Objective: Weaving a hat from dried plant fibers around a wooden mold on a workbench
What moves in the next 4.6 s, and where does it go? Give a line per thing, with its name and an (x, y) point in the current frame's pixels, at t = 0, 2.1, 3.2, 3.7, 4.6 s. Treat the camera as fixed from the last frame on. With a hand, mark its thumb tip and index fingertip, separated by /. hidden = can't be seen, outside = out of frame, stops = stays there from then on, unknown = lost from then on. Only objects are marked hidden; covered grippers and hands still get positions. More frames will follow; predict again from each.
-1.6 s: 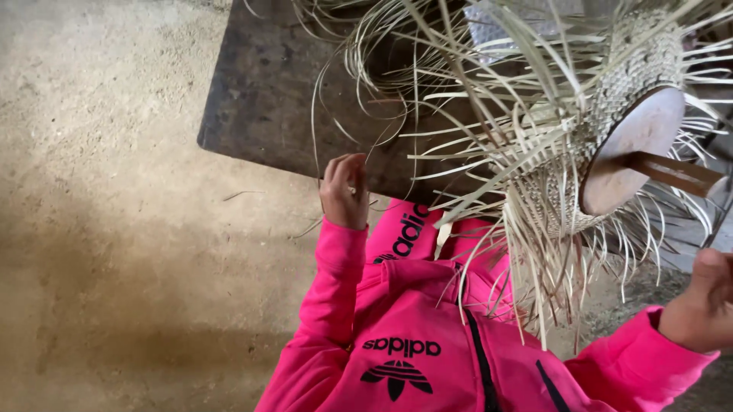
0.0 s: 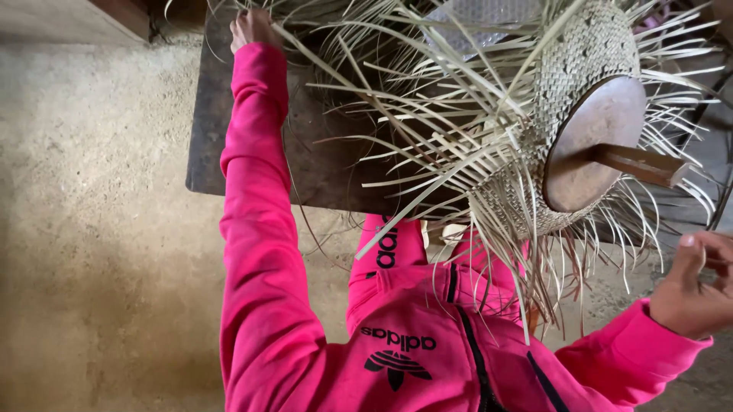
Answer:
long dried plant fiber strand: hidden (613, 355) outside outside outside
left hand: (264, 29)/(272, 26) (407, 307)/(418, 296) (545, 320)/(543, 316) (573, 335)/(550, 318) (559, 321)/(517, 334)

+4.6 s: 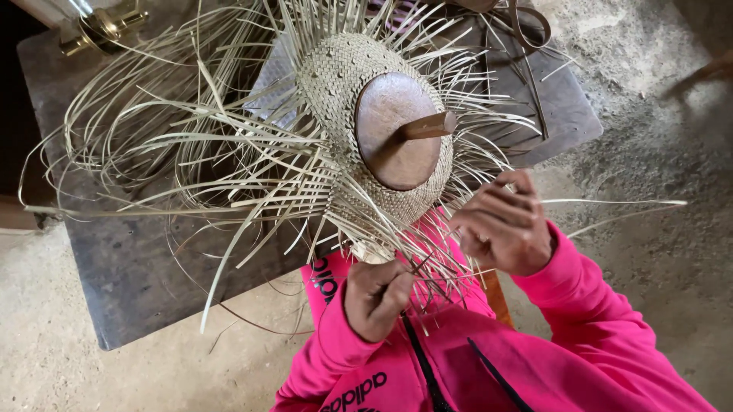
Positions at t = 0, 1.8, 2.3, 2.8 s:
long dried plant fiber strand: (573, 204) (335, 265) (459, 258) (389, 285)
right hand: (462, 218)/(453, 227) (600, 144)/(582, 148) (656, 160)/(645, 167) (468, 298)/(431, 281)

